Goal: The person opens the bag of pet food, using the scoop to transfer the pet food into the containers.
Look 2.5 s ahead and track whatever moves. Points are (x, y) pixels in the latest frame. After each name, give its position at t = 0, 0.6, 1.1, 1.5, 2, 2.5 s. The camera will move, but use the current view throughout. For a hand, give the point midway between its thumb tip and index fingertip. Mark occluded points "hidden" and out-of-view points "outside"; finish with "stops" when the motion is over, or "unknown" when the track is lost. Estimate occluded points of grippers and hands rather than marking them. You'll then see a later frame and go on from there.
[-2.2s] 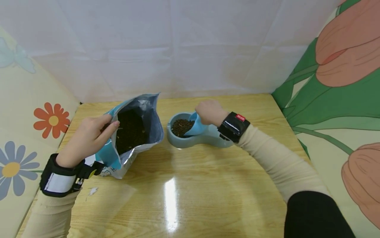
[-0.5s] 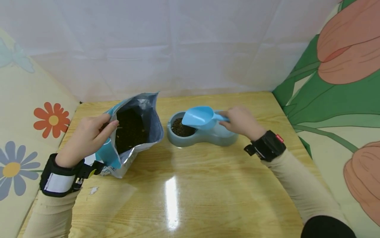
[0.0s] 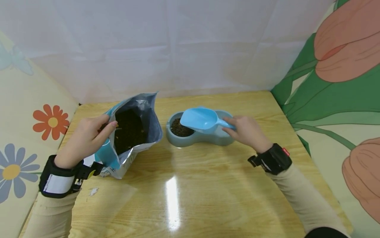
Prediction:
blue plastic scoop: (204, 120) (206, 126) (206, 123) (203, 119) (193, 120) hidden

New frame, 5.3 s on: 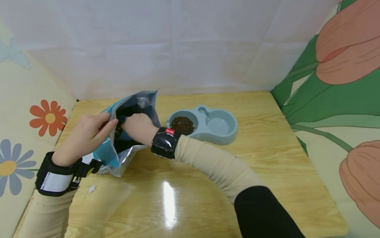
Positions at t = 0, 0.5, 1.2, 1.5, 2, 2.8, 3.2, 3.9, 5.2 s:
blue plastic scoop: (123, 125) (125, 128) (125, 129) (124, 129) (124, 128) (127, 128) (130, 126) (135, 125) (141, 123)
right hand: (134, 128) (136, 128) (140, 131) (140, 132) (140, 133) (147, 131) (151, 129) (161, 126) (170, 127)

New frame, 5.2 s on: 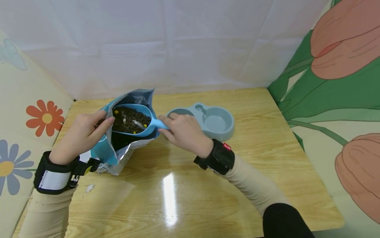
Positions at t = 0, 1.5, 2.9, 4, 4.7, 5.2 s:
blue plastic scoop: (137, 121) (167, 112) (214, 114) (225, 122) stops
right hand: (166, 124) (200, 118) (241, 125) (252, 130) (250, 127) (253, 124)

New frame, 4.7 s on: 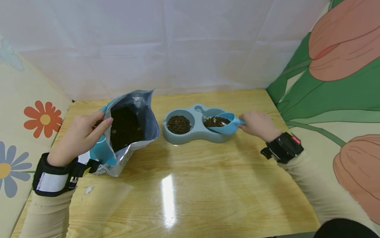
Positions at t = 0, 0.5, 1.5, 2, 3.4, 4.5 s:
blue plastic scoop: (225, 124) (227, 124) (239, 121) (241, 119) (234, 118) (238, 119)
right hand: (250, 128) (252, 125) (264, 120) (267, 120) (261, 121) (264, 128)

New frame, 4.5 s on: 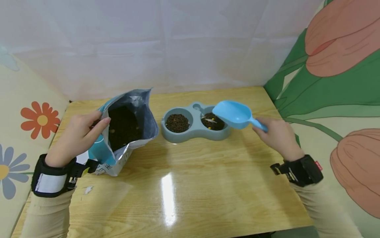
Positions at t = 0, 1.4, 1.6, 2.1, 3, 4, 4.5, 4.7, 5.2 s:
blue plastic scoop: (236, 116) (253, 137) stops
right hand: (262, 125) (268, 153) (267, 154) (266, 154) (269, 153) (220, 128) (199, 126) (188, 127) (170, 128)

